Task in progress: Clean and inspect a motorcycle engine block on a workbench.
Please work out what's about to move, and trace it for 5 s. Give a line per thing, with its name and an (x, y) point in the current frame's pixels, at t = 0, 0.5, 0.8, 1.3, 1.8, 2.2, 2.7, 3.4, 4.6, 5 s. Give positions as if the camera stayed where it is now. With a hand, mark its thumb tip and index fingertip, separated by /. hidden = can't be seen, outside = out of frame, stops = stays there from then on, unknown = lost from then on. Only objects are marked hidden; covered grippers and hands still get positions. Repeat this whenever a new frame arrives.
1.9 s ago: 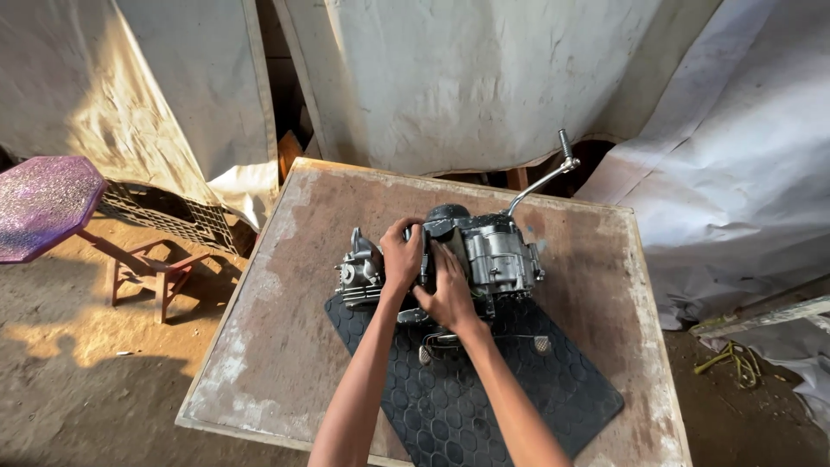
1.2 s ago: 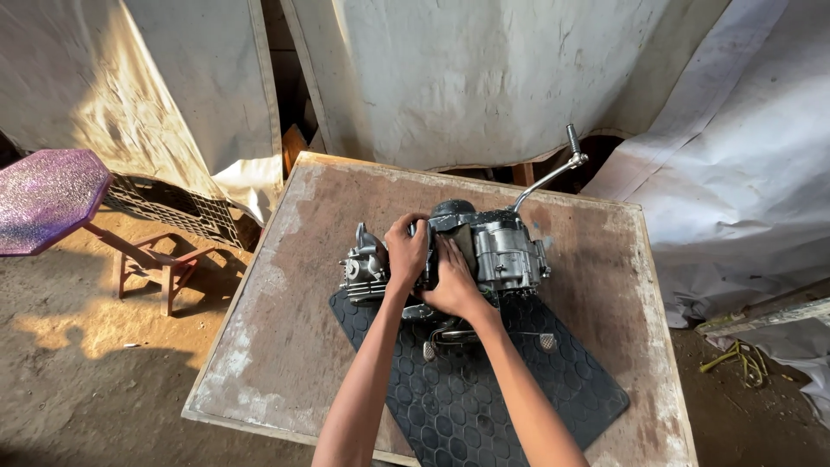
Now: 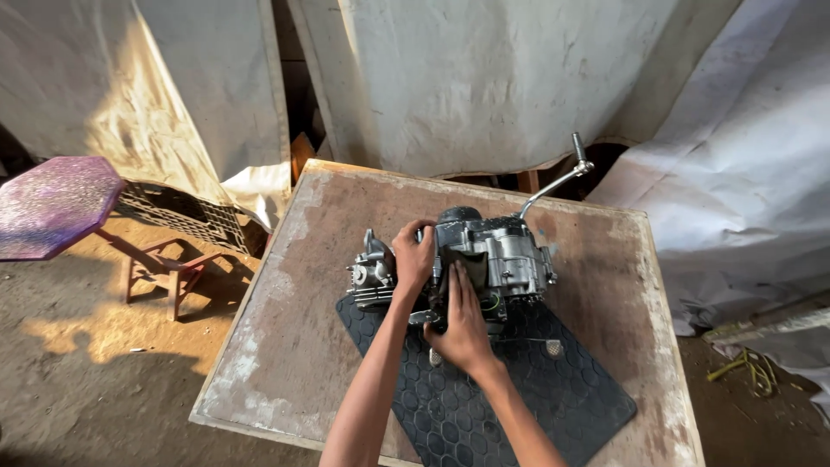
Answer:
dark olive cleaning cloth: (466, 272) (467, 263) (469, 270) (467, 250) (469, 273) (463, 247) (464, 274) (463, 270) (491, 263) (493, 269)
right hand: (427, 330)/(449, 267) (430, 318)/(449, 249) (429, 323)/(454, 259) (440, 320)/(456, 252) (433, 346)/(458, 286) (429, 312)/(453, 251) (431, 355)/(449, 288) (449, 298)/(448, 289) (488, 278)/(499, 267) (503, 265)/(502, 261)

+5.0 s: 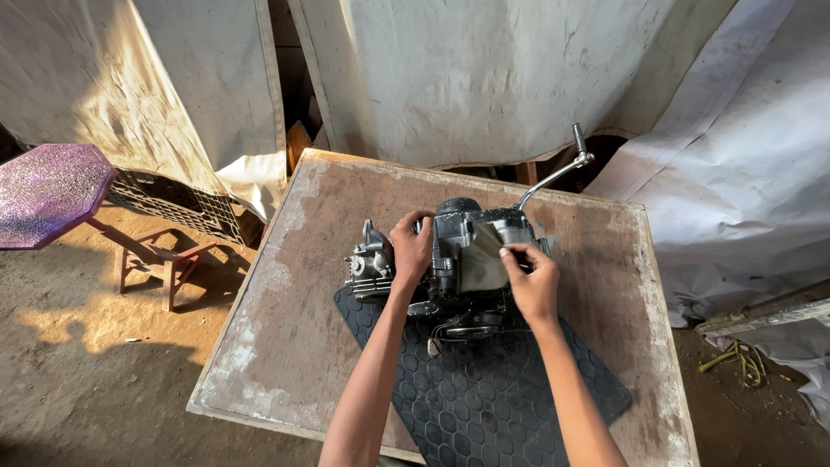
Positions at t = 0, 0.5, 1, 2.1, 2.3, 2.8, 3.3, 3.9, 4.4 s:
dark olive cleaning cloth: (492, 258) (503, 254) (506, 251) (522, 255) (522, 255) (513, 217) (517, 228) (525, 238) (516, 214)
right hand: (502, 254)/(501, 249) (521, 249)/(535, 234) (526, 242)/(536, 227) (515, 258)/(528, 235) (514, 259)/(529, 234) (500, 216)/(515, 200) (505, 241)/(512, 212) (514, 245)/(518, 221) (508, 208)/(513, 189)

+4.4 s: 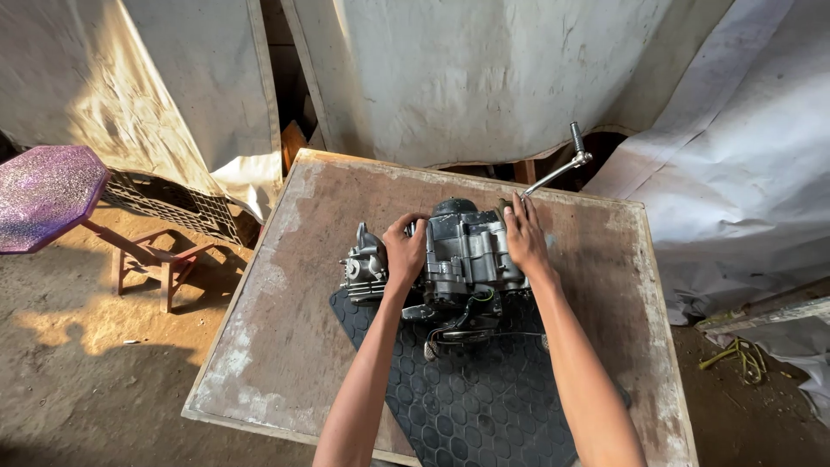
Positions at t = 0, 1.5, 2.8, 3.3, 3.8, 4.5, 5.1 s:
dark olive cleaning cloth: (515, 217) (512, 213) (507, 220) (505, 214) (525, 256) (526, 254) (511, 216)
left hand: (424, 222)/(432, 219) (435, 240)/(422, 213) stops
right hand: (506, 210)/(512, 191) (509, 207)/(512, 191) (500, 222)/(504, 197) (494, 219)/(500, 197) (511, 265)/(517, 236) (513, 263)/(518, 236) (505, 214)/(506, 200)

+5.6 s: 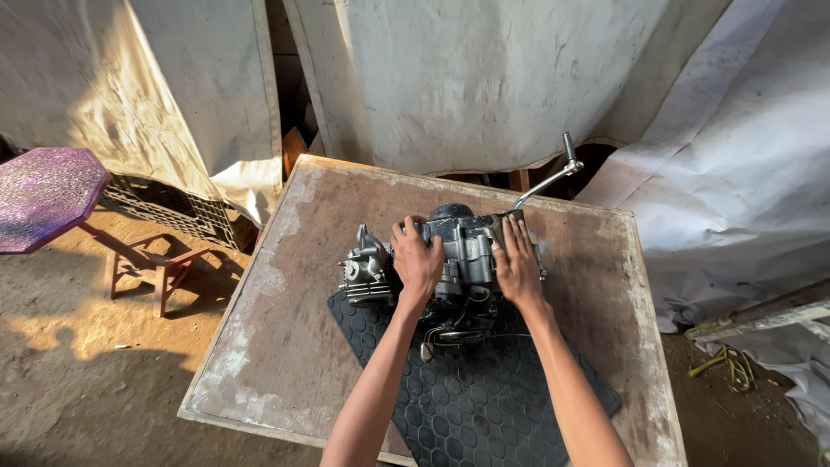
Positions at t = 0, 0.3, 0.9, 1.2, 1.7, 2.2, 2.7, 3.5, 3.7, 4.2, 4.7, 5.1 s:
dark olive cleaning cloth: (507, 228) (515, 267) (505, 237) (499, 219) (507, 268) (518, 269) (504, 231) (510, 259) (513, 271) (504, 224) (512, 235) (523, 270)
right hand: (494, 245)/(501, 220) (493, 291)/(510, 257) (485, 251)/(500, 220) (479, 225)/(494, 200) (472, 286)/(492, 250) (478, 301)/(492, 269) (471, 249)/(484, 221) (480, 289)/(507, 258) (480, 298)/(499, 265) (488, 226)/(505, 211) (495, 241)/(512, 221) (504, 289)/(518, 261)

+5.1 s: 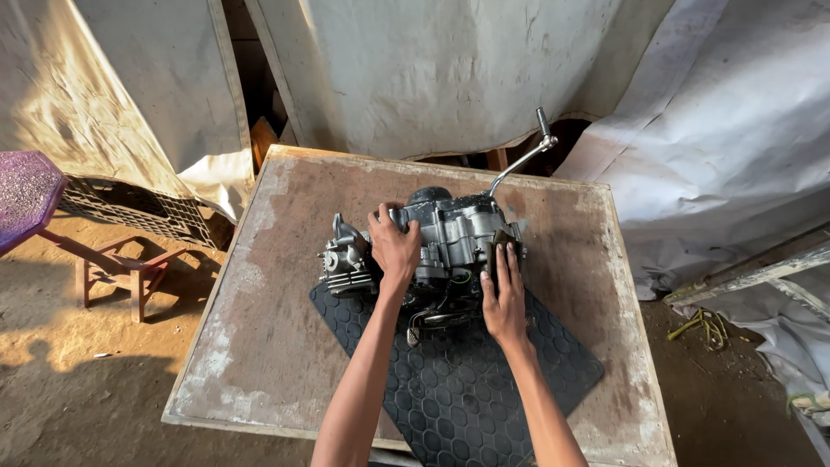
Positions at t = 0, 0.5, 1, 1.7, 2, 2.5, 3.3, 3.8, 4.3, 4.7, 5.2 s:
dark olive cleaning cloth: (503, 250) (487, 210) (486, 206) (503, 250) (492, 214) (497, 209) (498, 250) (498, 198) (503, 232) (505, 255) (500, 199)
right hand: (485, 271)/(498, 241) (465, 217)/(480, 194) (468, 203)/(480, 188) (486, 272)/(501, 239) (472, 222)/(490, 193) (479, 214)/(492, 195) (471, 276)/(492, 234) (486, 194)/(491, 189) (487, 240)/(504, 220) (481, 267)/(498, 239) (483, 194)/(493, 194)

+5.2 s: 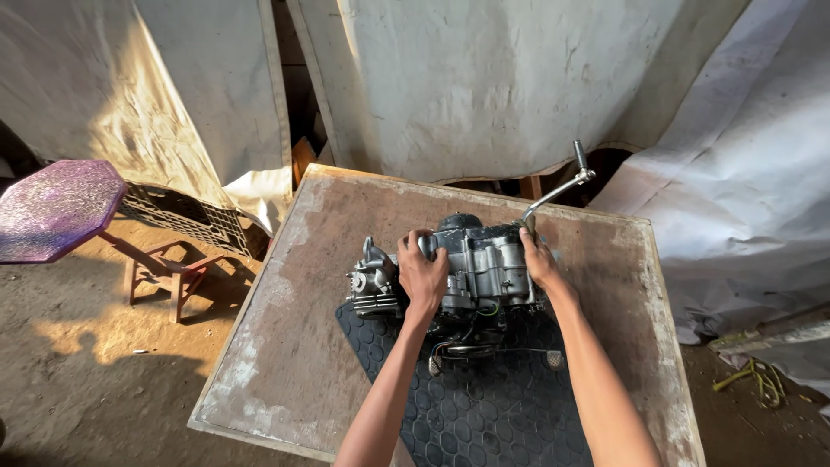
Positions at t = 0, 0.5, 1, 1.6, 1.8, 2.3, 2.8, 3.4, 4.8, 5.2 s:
motorcycle engine block with kick-start lever: (459, 276) (459, 276) (459, 276) (459, 276) (459, 276) (459, 276) (459, 276) (459, 276) (471, 267) (481, 270)
dark olive cleaning cloth: (529, 227) (534, 252) (529, 279) (511, 221) (514, 223) (517, 222) (515, 224) (518, 223) (549, 251) (557, 281)
left hand: (441, 252)/(432, 236) (441, 252)/(431, 236) (442, 253)/(432, 236) (434, 250)/(428, 232) (431, 247)/(430, 232) (430, 244)/(433, 232) (428, 242)/(434, 234) (437, 251)/(431, 237) (459, 241)/(447, 206) (480, 233)/(474, 200)
right hand: (512, 222)/(522, 221) (520, 253)/(533, 243) (504, 289)/(521, 259) (503, 226)/(503, 225) (504, 228)/(506, 226) (503, 235)/(508, 225) (504, 239)/(509, 227) (506, 237)/(509, 222) (527, 251)/(545, 246) (538, 274)/(556, 278)

